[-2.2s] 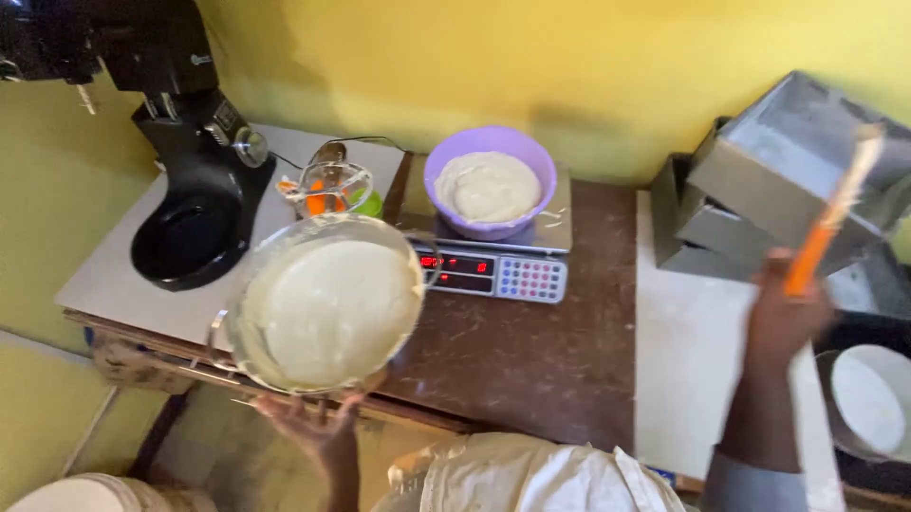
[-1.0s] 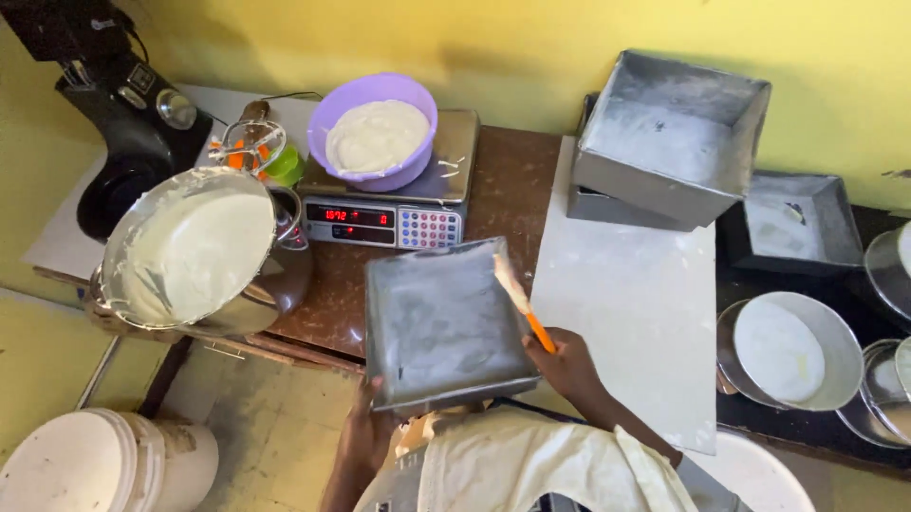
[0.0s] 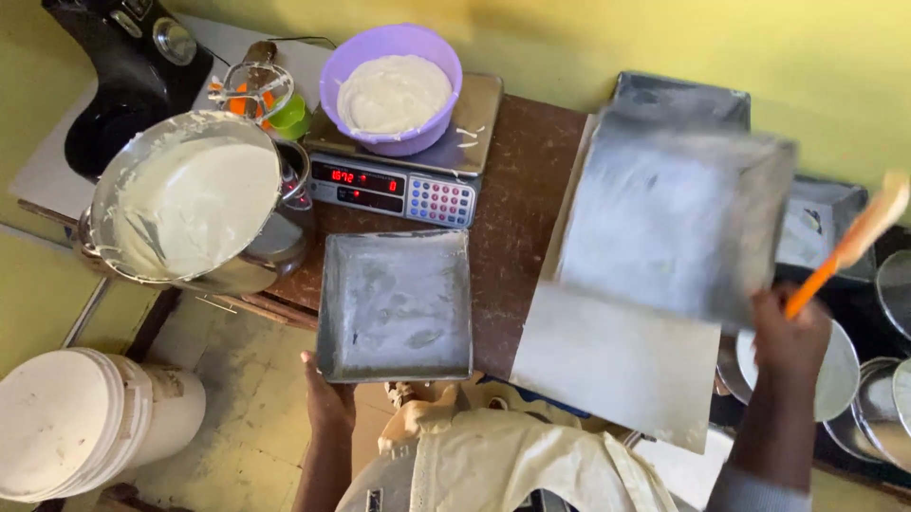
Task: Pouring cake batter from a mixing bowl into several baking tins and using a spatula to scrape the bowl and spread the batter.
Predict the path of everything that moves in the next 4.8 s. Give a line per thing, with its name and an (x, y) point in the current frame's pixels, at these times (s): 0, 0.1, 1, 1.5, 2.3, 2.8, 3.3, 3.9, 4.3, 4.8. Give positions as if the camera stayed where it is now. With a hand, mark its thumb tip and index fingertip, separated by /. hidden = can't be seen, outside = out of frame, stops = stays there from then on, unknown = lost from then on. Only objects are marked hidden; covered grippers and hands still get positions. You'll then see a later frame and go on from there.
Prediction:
purple plastic bowl: (390, 88) (390, 88) (390, 88) (390, 88) (390, 88) (390, 88) (390, 88) (401, 92) (415, 86) (447, 123)
orange spatula: (845, 249) (805, 290) (757, 174) (769, 200) (804, 406) (697, 359) (637, 357) (714, 368) (719, 371) (672, 254)
square metal baking tin: (396, 306) (395, 302) (385, 291) (389, 293) (396, 288) (399, 280) stops
square metal baking tin: (675, 220) (637, 255) (540, 301) stops
square metal baking tin: (679, 114) (679, 114) (676, 147) (689, 161) (708, 329) (715, 329) (719, 334) (690, 324) stops
left hand: (305, 354)/(331, 341) (302, 354)/(326, 346) (286, 349)/(305, 334) (351, 340)/(313, 363) (347, 339)/(333, 332) (428, 353)/(392, 315) (489, 379)/(489, 348) (361, 73)/(349, 64) (370, 42)/(357, 55) (374, 89)/(348, 121)
right hand: (756, 286)/(770, 317) (724, 323)/(735, 351) (707, 190)/(693, 213) (712, 215)/(702, 218) (736, 404)/(735, 417) (660, 383)/(648, 411) (640, 387)/(633, 401) (674, 372)/(660, 384) (677, 351)/(672, 347) (698, 307)/(688, 291)

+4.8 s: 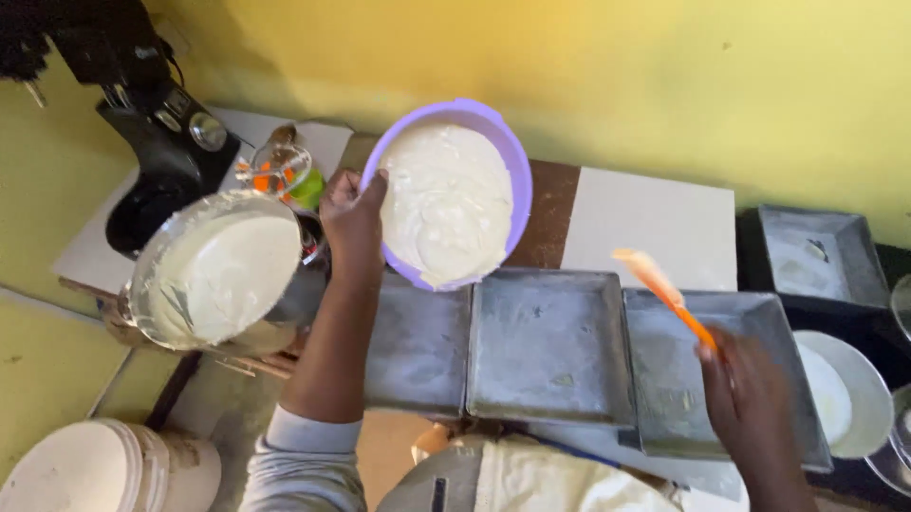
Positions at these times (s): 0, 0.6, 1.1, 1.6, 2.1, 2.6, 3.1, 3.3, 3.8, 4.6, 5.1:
purple plastic bowl: (447, 195) (514, 246) (529, 242) (529, 238) (531, 242) (495, 240) (376, 256) (350, 268) (319, 258) (338, 233) (327, 230)
orange spatula: (672, 302) (625, 280) (621, 269) (609, 331) (619, 315) (635, 308) (430, 286) (428, 289) (447, 256) (434, 270) (447, 307)
left hand: (381, 170)/(359, 199) (438, 240)/(419, 265) (451, 247)/(437, 273) (455, 248)/(443, 272) (457, 251)/(444, 278) (418, 259)/(409, 286) (321, 313)/(302, 350) (289, 317)/(272, 352) (237, 301)/(234, 341) (253, 275)/(255, 311) (257, 280)/(252, 316)
right hand: (705, 353)/(694, 337) (674, 291)/(673, 276) (673, 287)/(664, 273) (654, 322)/(650, 310) (663, 320)/(662, 307) (709, 322)/(693, 306) (469, 276)/(437, 273) (494, 266)/(457, 265) (522, 260)/(487, 249) (493, 265)/(488, 267) (497, 315)/(484, 305)

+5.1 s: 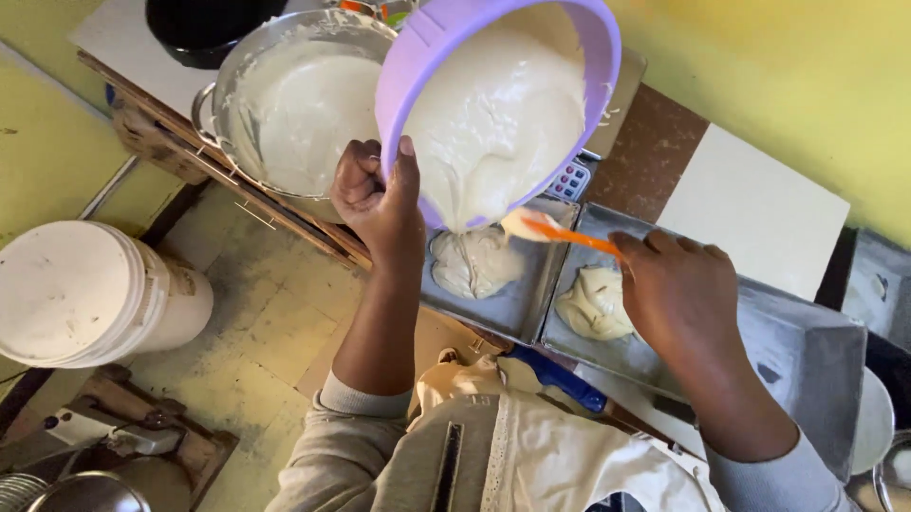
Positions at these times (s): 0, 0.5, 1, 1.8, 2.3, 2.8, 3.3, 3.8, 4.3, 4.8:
purple plastic bowl: (498, 107) (518, 99) (615, 158) outside outside outside outside outside outside (816, 265)
orange spatula: (569, 236) (543, 251) (752, 249) (904, 381) outside (892, 408) (899, 389) (855, 406) (891, 412) (848, 274)
left hand: (404, 142)/(383, 183) (424, 129)/(407, 168) (517, 184)/(494, 231) (881, 371)/(860, 389) (864, 356)/(841, 379) (881, 341)/(853, 365) (868, 327)/(839, 351) (885, 355)/(859, 376) (813, 268)/(782, 285) (729, 280)/(688, 304)
right hand: (629, 263)/(615, 248) (599, 288)/(587, 265) (829, 329)/(818, 289) outside outside outside outside outside outside outside

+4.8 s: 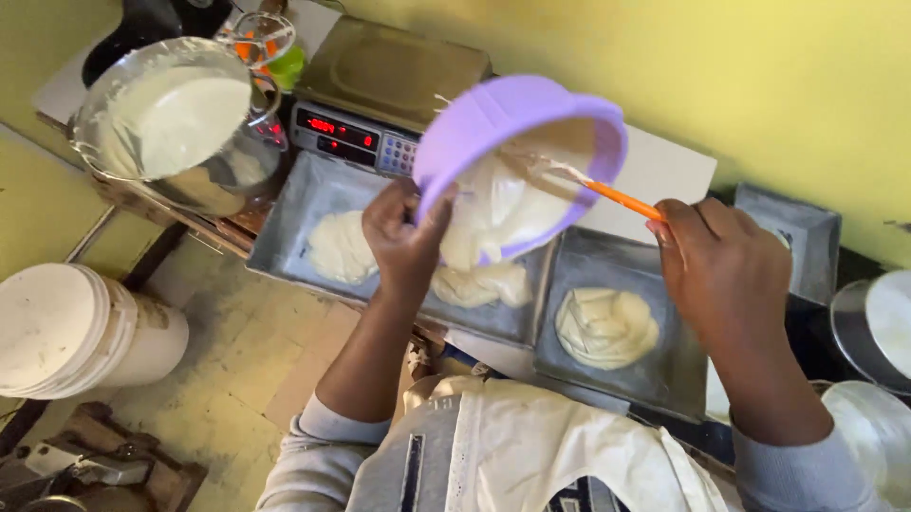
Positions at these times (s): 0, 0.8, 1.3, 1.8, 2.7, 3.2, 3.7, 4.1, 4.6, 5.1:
purple plastic bowl: (520, 168) (508, 154) (528, 147) (433, 146) (292, 94) (263, 77) (287, 64) (304, 97) (256, 81) (225, 59)
orange spatula: (595, 186) (535, 273) (520, 269) (531, 218) (352, 152) (403, 159) (377, 240) (359, 222) (391, 207) (399, 195)
left hand: (446, 190)/(425, 219) (445, 185)/(414, 204) (474, 179)/(450, 206) (356, 149)/(342, 183) (246, 135)/(250, 154) (201, 125)/(185, 141) (224, 130)/(210, 143) (262, 161)/(256, 171) (204, 111)/(207, 139) (159, 98)/(163, 131)
right hand: (657, 222)/(665, 216) (577, 279)/(586, 280) (554, 283)/(571, 283) (596, 259)/(582, 236) (436, 176)/(380, 147) (446, 190)/(441, 177) (405, 251)/(405, 234) (383, 238)/(384, 225) (422, 250)/(425, 223) (437, 250)/(431, 214)

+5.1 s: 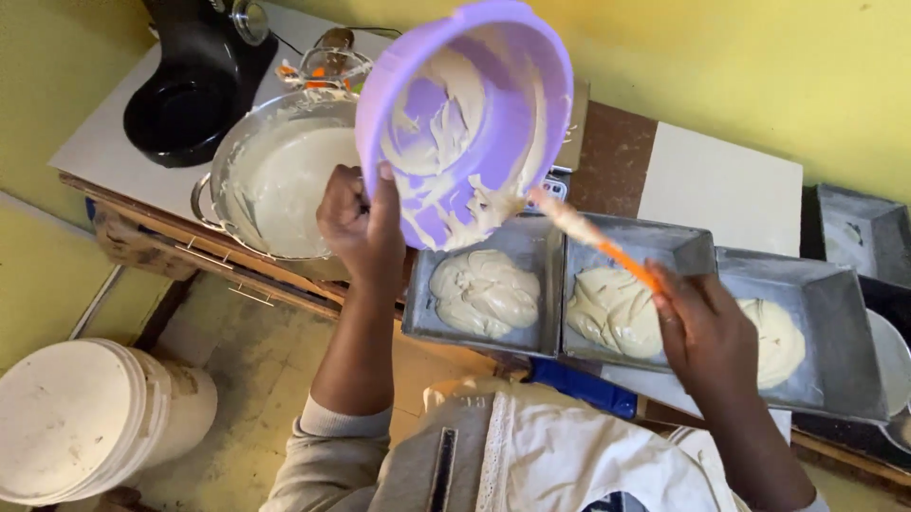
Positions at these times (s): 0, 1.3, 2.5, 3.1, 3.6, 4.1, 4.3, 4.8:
purple plastic bowl: (465, 125) (524, 123) (699, 172) (721, 122) (787, 148) (760, 175) (763, 172) (785, 171)
orange spatula: (601, 243) (556, 287) (844, 90) (733, 170) (833, 159) (734, 238) (815, 177) (761, 208)
left hand: (389, 173)/(382, 209) (487, 190)/(463, 214) (574, 163)/(544, 209) (574, 208)/(540, 246) (634, 244)/(582, 273) (641, 246)/(581, 283) (648, 255)/(601, 274) (675, 266)/(603, 286)
right hand: (664, 299)/(652, 262) (615, 312)/(599, 299) outside (808, 221)/(770, 207) (904, 244)/(873, 185) (828, 303)/(813, 254) outside/(896, 225) (877, 282)/(853, 224)

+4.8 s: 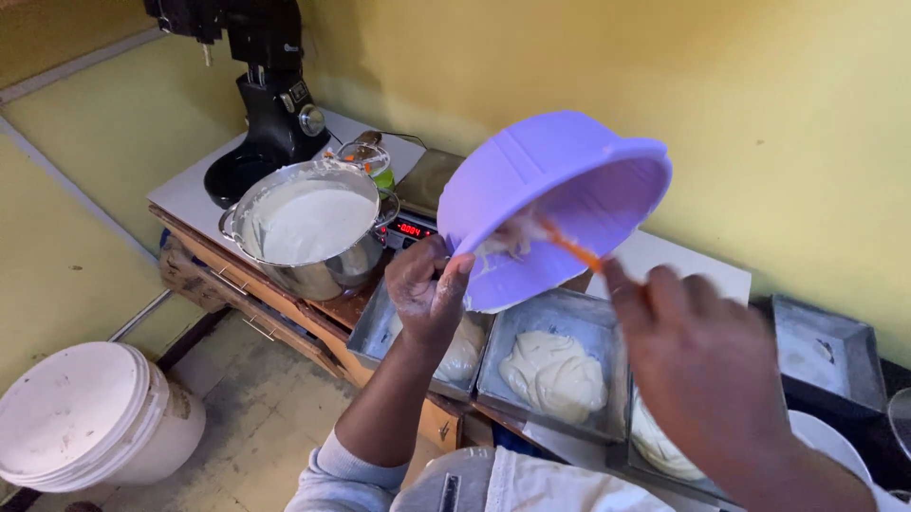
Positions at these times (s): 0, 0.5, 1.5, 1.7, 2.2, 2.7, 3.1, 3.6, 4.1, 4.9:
purple plastic bowl: (549, 208) (545, 208) (537, 207) (561, 225) (600, 248) (595, 234) (555, 248) (534, 252) (521, 241) (518, 243)
orange spatula: (562, 242) (584, 249) (586, 238) (592, 249) (587, 298) (579, 326) (570, 357) (563, 337) (597, 342) (599, 356)
left hand: (468, 257)/(445, 282) (476, 263)/(447, 290) (435, 253)/(422, 288) (452, 262)/(438, 292) (531, 301)/(480, 314) (548, 283)/(505, 300) (512, 265)/(493, 289) (504, 267)/(485, 294) (481, 266)/(467, 295) (435, 255)/(435, 275)
right hand: (649, 306)/(619, 256) (661, 300)/(628, 264) (646, 305)/(627, 266) (656, 322)/(633, 268) (655, 326)/(620, 302) (621, 387)/(609, 359) (610, 406)/(590, 390) (607, 402)/(600, 391) (640, 396)/(627, 411) (655, 399)/(641, 383)

